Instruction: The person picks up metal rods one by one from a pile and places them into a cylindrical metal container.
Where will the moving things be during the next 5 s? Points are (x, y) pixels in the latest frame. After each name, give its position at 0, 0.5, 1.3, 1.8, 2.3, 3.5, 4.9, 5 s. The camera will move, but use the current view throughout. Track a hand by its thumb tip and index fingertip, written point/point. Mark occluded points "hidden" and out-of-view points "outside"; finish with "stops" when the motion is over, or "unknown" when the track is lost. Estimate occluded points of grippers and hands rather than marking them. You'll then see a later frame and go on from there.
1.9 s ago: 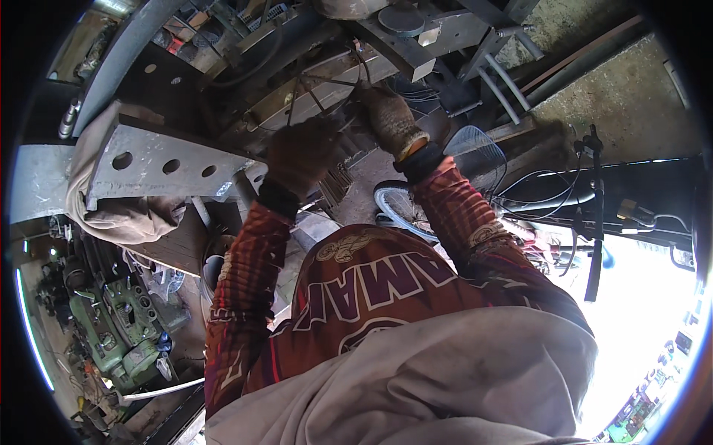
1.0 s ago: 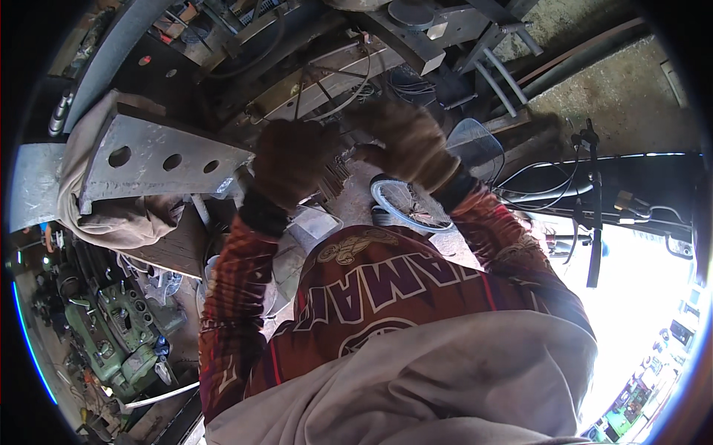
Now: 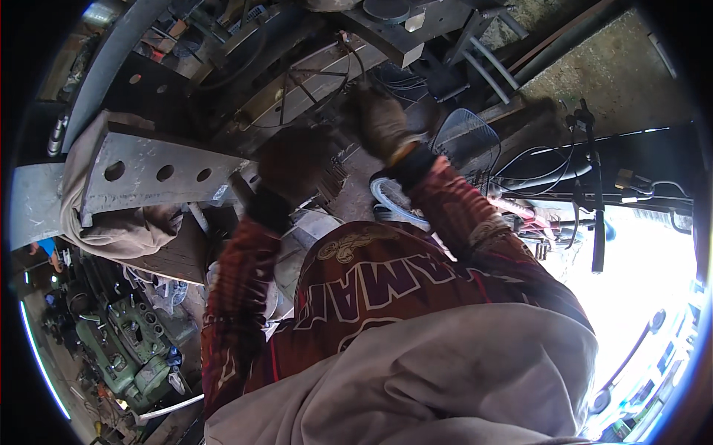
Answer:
thin steel rod: (363, 80) (316, 142) (217, 282) hidden hidden hidden hidden hidden
left hand: (325, 143)/(335, 128) (312, 173)/(310, 153) (231, 309)/(225, 302) (233, 299)/(203, 293) (290, 100)/(290, 74) (273, 100)/(275, 81) (296, 103)/(282, 80) (300, 100)/(285, 77)
right hand: (345, 114)/(350, 96) (324, 139)/(322, 119) (279, 208)/(285, 199) (343, 213)/(342, 208) (357, 165)/(359, 170) (351, 154)/(355, 154) (365, 168)/(366, 170) (369, 159)/(364, 162)

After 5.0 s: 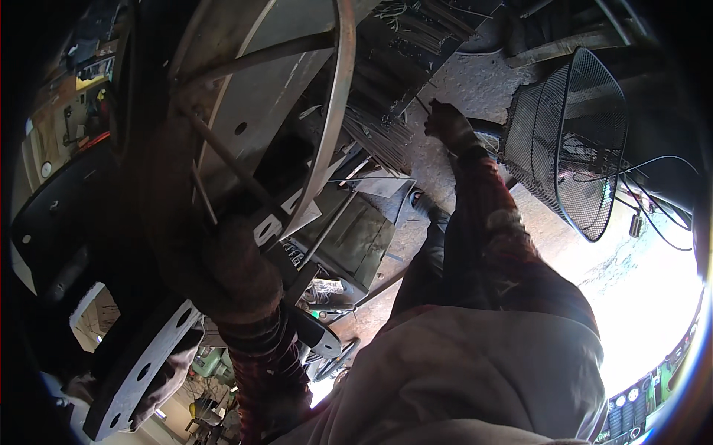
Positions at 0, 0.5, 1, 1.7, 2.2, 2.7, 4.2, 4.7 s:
thin steel rod: (423, 105) (425, 108) (558, 145) (494, 19) (475, 25) (460, 73) (391, 4) outside
left hand: (225, 190)/(175, 124) (255, 169)/(197, 116) (261, 108)/(217, 67) (189, 78)/(182, 60) (209, 87)/(183, 71) (202, 76)/(192, 59) (203, 91)/(199, 75) (194, 88)/(195, 76)
right hand: (432, 104)/(425, 108) (435, 139)/(430, 148) (526, 294)/(519, 257) (596, 168)/(581, 125) (589, 191)/(535, 170) (471, 227)/(443, 186) (392, 51)/(347, 58) (366, 130)/(350, 85)

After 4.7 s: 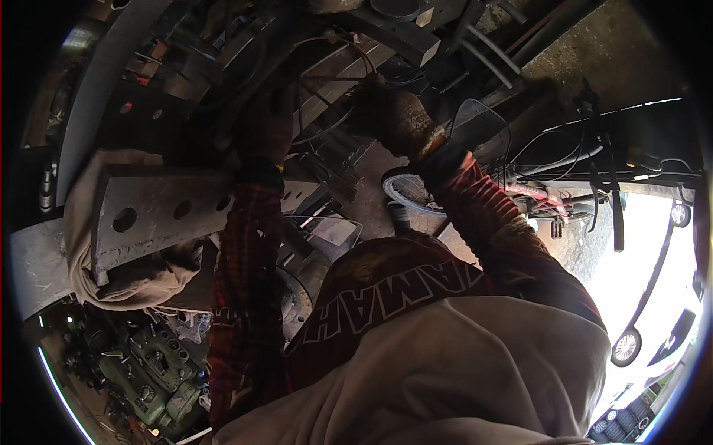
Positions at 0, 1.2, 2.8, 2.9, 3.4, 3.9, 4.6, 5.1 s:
thin steel rod: (369, 67) (359, 70) (401, 85) (401, 87) (396, 83) (363, 75) (363, 62) (372, 77)
left hand: (291, 88)/(279, 87) (368, 92)/(348, 89) (423, 161)/(403, 131) (418, 159)/(405, 137) (410, 155)/(403, 119) (348, 166)/(360, 132) (348, 141)/(348, 123) (370, 122)/(368, 103)
right hand: (357, 124)/(354, 106) (338, 138)/(335, 116) (402, 113)/(391, 114) (405, 116)/(389, 111) (393, 99)/(380, 97) (370, 60)/(339, 75) (370, 48)/(345, 68) (378, 71)/(352, 73)

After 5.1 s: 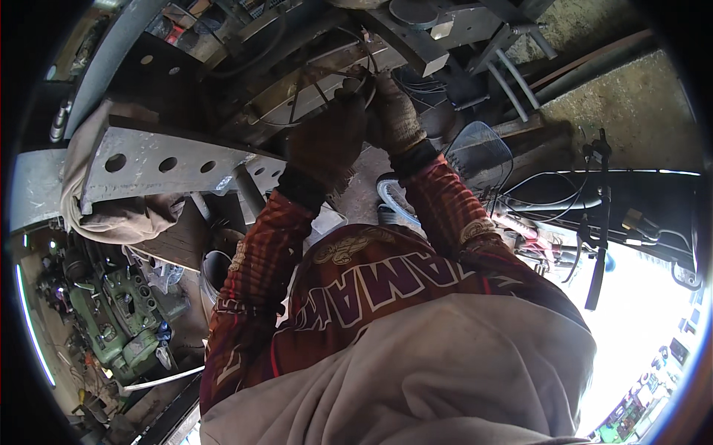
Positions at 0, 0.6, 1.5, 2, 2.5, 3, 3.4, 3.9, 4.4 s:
thin steel rod: (373, 76) (368, 69) (367, 63) (370, 71) (393, 85) (376, 95) (386, 87) (392, 85) (283, 214)
left hand: (360, 118)/(362, 100) (339, 120)/(350, 96) (358, 108)/(359, 86) (321, 135)/(320, 122) (374, 144)/(373, 139) (346, 134)/(338, 94) (329, 147)/(335, 133) (361, 156)/(364, 144) (256, 240)/(253, 223)
right hand: (382, 71)/(356, 69) (370, 73)/(351, 72) (349, 90)/(343, 78) (358, 86)/(348, 97) (388, 107)/(381, 88) (369, 116)/(361, 119) (369, 98)/(357, 103) (383, 118)/(378, 99) (303, 184)/(300, 173)

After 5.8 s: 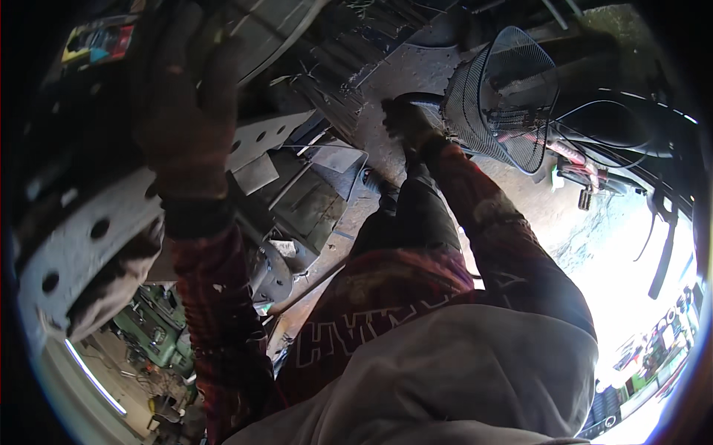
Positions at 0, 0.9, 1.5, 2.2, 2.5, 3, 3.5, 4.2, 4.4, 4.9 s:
thin steel rod: hidden (385, 85) (450, 90) (441, 184) hidden hidden hidden hidden hidden hidden
thin steel rod: (429, 47) (429, 47) (429, 47) (429, 47) (429, 47) (429, 47) (429, 47) (429, 47) (429, 47) (403, 67)
left hand: (225, 44)/(205, 14) (254, 22)/outside outside (265, 4)/outside (263, 14)/outside (245, 72)/(233, 42) (246, 96)/(232, 74) (233, 102)/(217, 84) (233, 103)/(217, 86) (227, 101)/(210, 82)
right hand: (385, 110)/(377, 111) (389, 111)/(386, 107) (449, 190)/(439, 170) (456, 166)/(451, 171) (434, 165)/(430, 170) (391, 138)/(385, 138) (374, 94)/(375, 95) (380, 95)/(382, 98) (381, 97)/(383, 99) (386, 98)/(387, 102)

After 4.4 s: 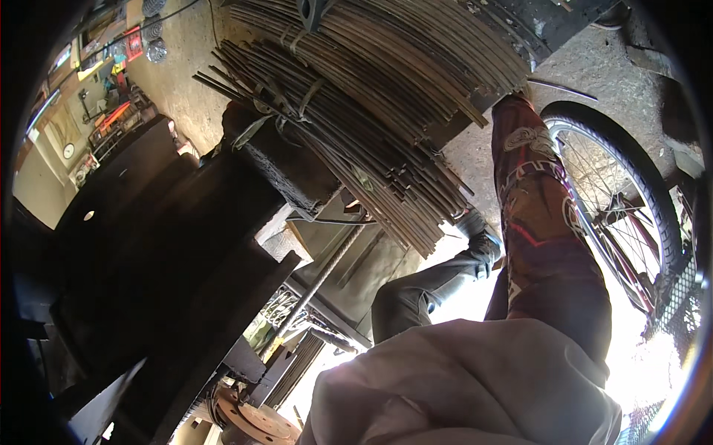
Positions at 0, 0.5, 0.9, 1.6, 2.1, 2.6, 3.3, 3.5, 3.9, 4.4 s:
thin steel rod: (551, 85) (546, 86) (516, 117) hidden hidden hidden hidden hidden hidden hidden
left hand: (141, 387)/(107, 346) (133, 387)/(98, 346) (125, 400)/(89, 360) unknown
right hand: (482, 83)/(485, 86) (490, 87)/(492, 91) (491, 110)/(483, 111) (476, 420)/(480, 413) unknown

